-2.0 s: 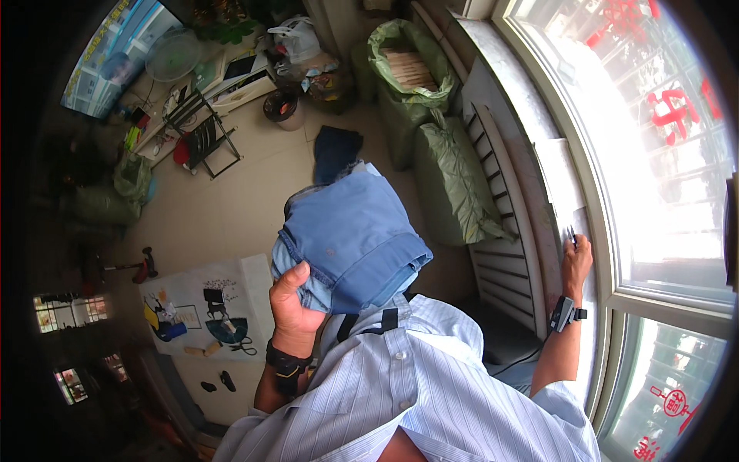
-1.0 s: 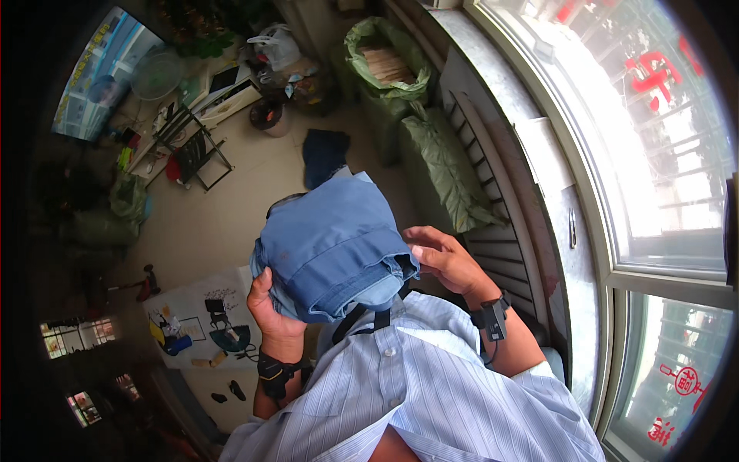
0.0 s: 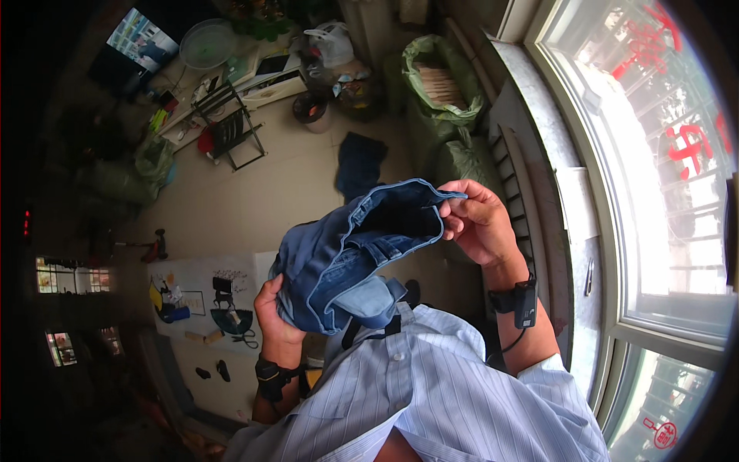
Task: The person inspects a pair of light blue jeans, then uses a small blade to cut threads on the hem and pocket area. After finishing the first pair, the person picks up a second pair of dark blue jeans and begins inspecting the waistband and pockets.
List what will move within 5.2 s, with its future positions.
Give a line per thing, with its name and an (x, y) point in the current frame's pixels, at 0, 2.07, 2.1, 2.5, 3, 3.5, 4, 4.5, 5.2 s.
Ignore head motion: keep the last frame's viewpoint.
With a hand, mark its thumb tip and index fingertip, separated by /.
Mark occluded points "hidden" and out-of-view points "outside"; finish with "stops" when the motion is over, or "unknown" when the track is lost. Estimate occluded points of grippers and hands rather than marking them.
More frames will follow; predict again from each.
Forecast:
light blue jeans: (352, 256) (290, 271) (289, 271) (289, 267) (303, 273) (297, 277) (310, 265) (364, 265) (420, 263)
small thread snips: (589, 277) (589, 277) (589, 277) (589, 277) (589, 277) (589, 277) (589, 277) (591, 267) (584, 257)
left hand: (276, 277)/(294, 259) (243, 267)/(258, 257) (242, 266)/(257, 256) (255, 293)/(262, 239) (278, 282)/(290, 265) (279, 280)/(292, 264) (297, 268)/(301, 258) (339, 256)/(342, 251) (403, 264)/(406, 258)
right hand: (455, 204)/(447, 189) (352, 269)/(346, 238) (351, 272)/(344, 241) (337, 266)/(323, 235) (343, 247)/(326, 216) (336, 247)/(324, 216) (377, 236)/(387, 218) (580, 277)/(586, 273) (581, 271)/(584, 274)

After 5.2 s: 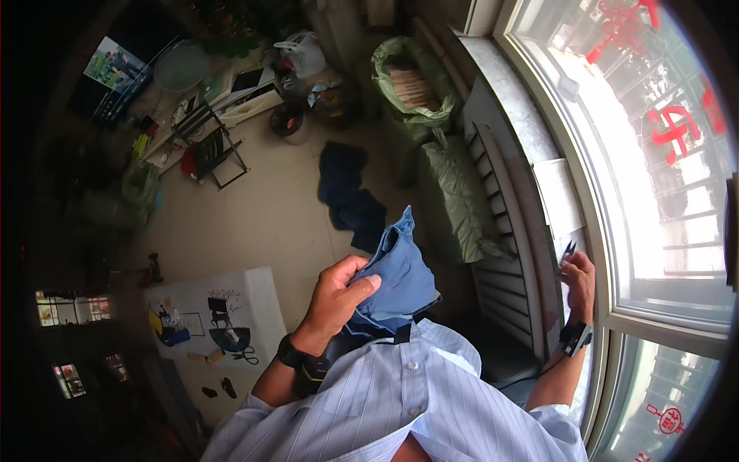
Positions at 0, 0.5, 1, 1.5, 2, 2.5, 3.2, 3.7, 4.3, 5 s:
light blue jeans: (395, 277) (398, 282) (392, 293) (392, 291) (393, 284) (391, 286) (392, 279) (387, 274) (350, 270) (307, 273)
small thread snips: (568, 252) (430, 279) (403, 270) (405, 261) (418, 248) (408, 251) (449, 226) (582, 239) (580, 257) (576, 279)
left hand: (377, 280)/(380, 273) (387, 287)/(389, 265) (383, 287)/(388, 260) (382, 282)/(391, 256) (377, 280)/(386, 255) (375, 282)/(384, 257) (364, 281)/(374, 252) (347, 274)/(356, 244) (312, 266)/(315, 244) (260, 294)/(250, 273)
right hand: (566, 265)/(569, 269) (429, 284)/(429, 265) (408, 281)/(414, 260) (408, 274)/(413, 258) (416, 262)/(415, 254) (405, 265)/(410, 248) (454, 234)/(444, 227) (576, 251)/(580, 246) (578, 264)/(587, 259) (405, 235)/(399, 229)

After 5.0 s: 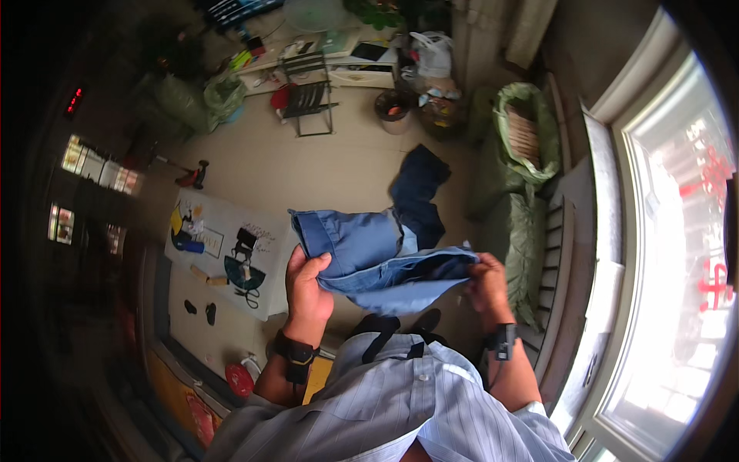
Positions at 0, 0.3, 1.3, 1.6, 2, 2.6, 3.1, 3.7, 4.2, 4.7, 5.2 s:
light blue jeans: (375, 260) (362, 247) (322, 256) (339, 260) (360, 259) (379, 260) (384, 254) (385, 251) (365, 207) (357, 183) (376, 225)
left hand: (324, 258)/(323, 234) (307, 265)/(301, 246) (333, 259)/(326, 229) (365, 264)/(352, 236) (379, 265)/(377, 243) (376, 276)/(357, 230) (372, 259)/(364, 242) (369, 260)/(358, 242) (326, 247)/(312, 237) (331, 272)/(329, 266) (329, 275)/(329, 272)
right hand: (471, 268)/(469, 261) (482, 216)/(474, 207) (311, 228)/(313, 226) (341, 257)/(340, 239) (384, 265)/(358, 246) (406, 248)/(369, 245) (424, 265)/(406, 254) (430, 263)/(420, 255) (393, 182)/(379, 161) (374, 264)/(360, 257) (397, 209)/(387, 202)

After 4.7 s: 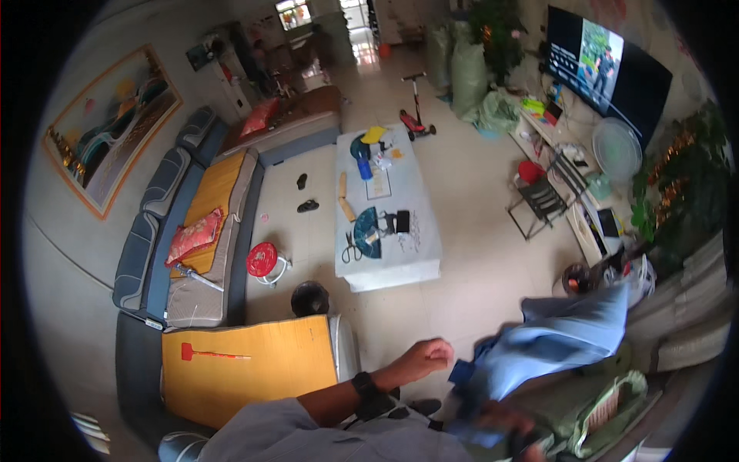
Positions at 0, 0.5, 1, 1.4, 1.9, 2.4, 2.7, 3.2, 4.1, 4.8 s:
light blue jeans: (537, 352) (505, 377) (542, 325) (506, 373) (532, 363) (576, 372) (575, 380) (608, 402) (479, 407) (498, 406)
left hand: (448, 362)/(451, 356) (444, 361)/(445, 358) (427, 360)/(429, 357) (447, 355)/(448, 353) (449, 364)/(457, 348) (467, 358)/(478, 336) (478, 375)/(498, 351) (478, 425)/(490, 422) (493, 385)/(495, 398) (437, 431)/(452, 428)
right hand: (479, 401)/(476, 383) (526, 388)/(526, 375) (532, 399)/(529, 383) (531, 385)/(534, 366) (538, 378)/(544, 365) (608, 392)/(614, 377) (633, 393)/(636, 375) unknown

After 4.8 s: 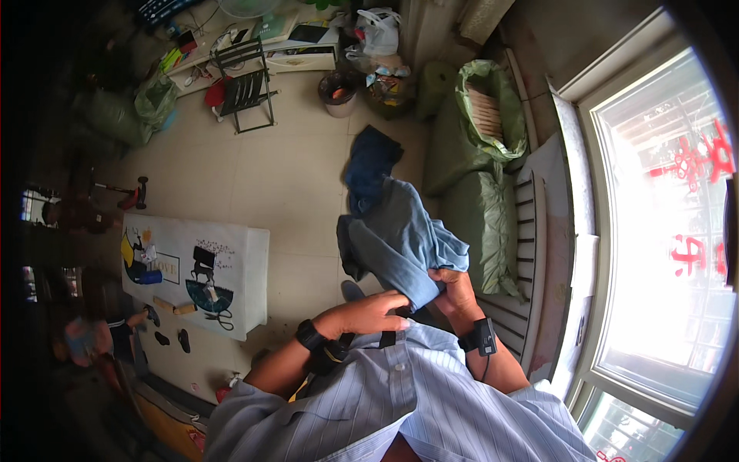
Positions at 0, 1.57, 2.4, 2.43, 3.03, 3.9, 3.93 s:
light blue jeans: (404, 245) (484, 239) (449, 259) (443, 259) (405, 241) (356, 171) (354, 170)
left hand: (406, 325)/(412, 301) (401, 292)/(402, 292) (373, 294)/(374, 292) (369, 297)/(370, 295) (351, 328)/(348, 329) (291, 296)/(294, 297) (289, 294)/(292, 296)
right hand: (431, 275)/(429, 244) (509, 297)/(505, 295) (477, 253)/(475, 238) (471, 255)/(469, 239) (420, 235)/(418, 221) (357, 164)/(357, 160) (353, 162)/(353, 159)

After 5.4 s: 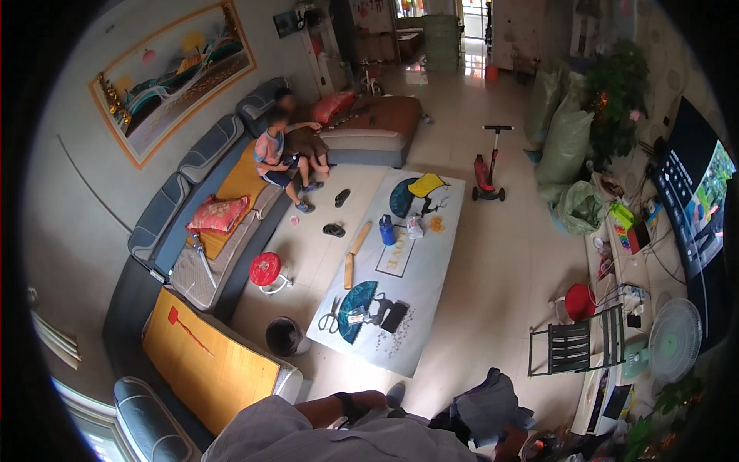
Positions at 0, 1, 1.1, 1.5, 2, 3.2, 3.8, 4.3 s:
light blue jeans: (487, 410) (580, 329) (587, 334) (561, 352) (561, 352) (561, 352) (561, 352) hidden
left hand: (384, 411)/(387, 411) (399, 423)/(397, 419) (403, 421)/(403, 417) (404, 424)/(402, 420) (393, 414)/(391, 412) (342, 413)/(341, 408) (318, 412)/(326, 402) (297, 416)/(304, 401)
right hand: (508, 426)/(510, 425) (627, 344)/(630, 332) (620, 372)/(625, 364) (566, 410)/(567, 410) (517, 430)/(518, 428) outside outside outside

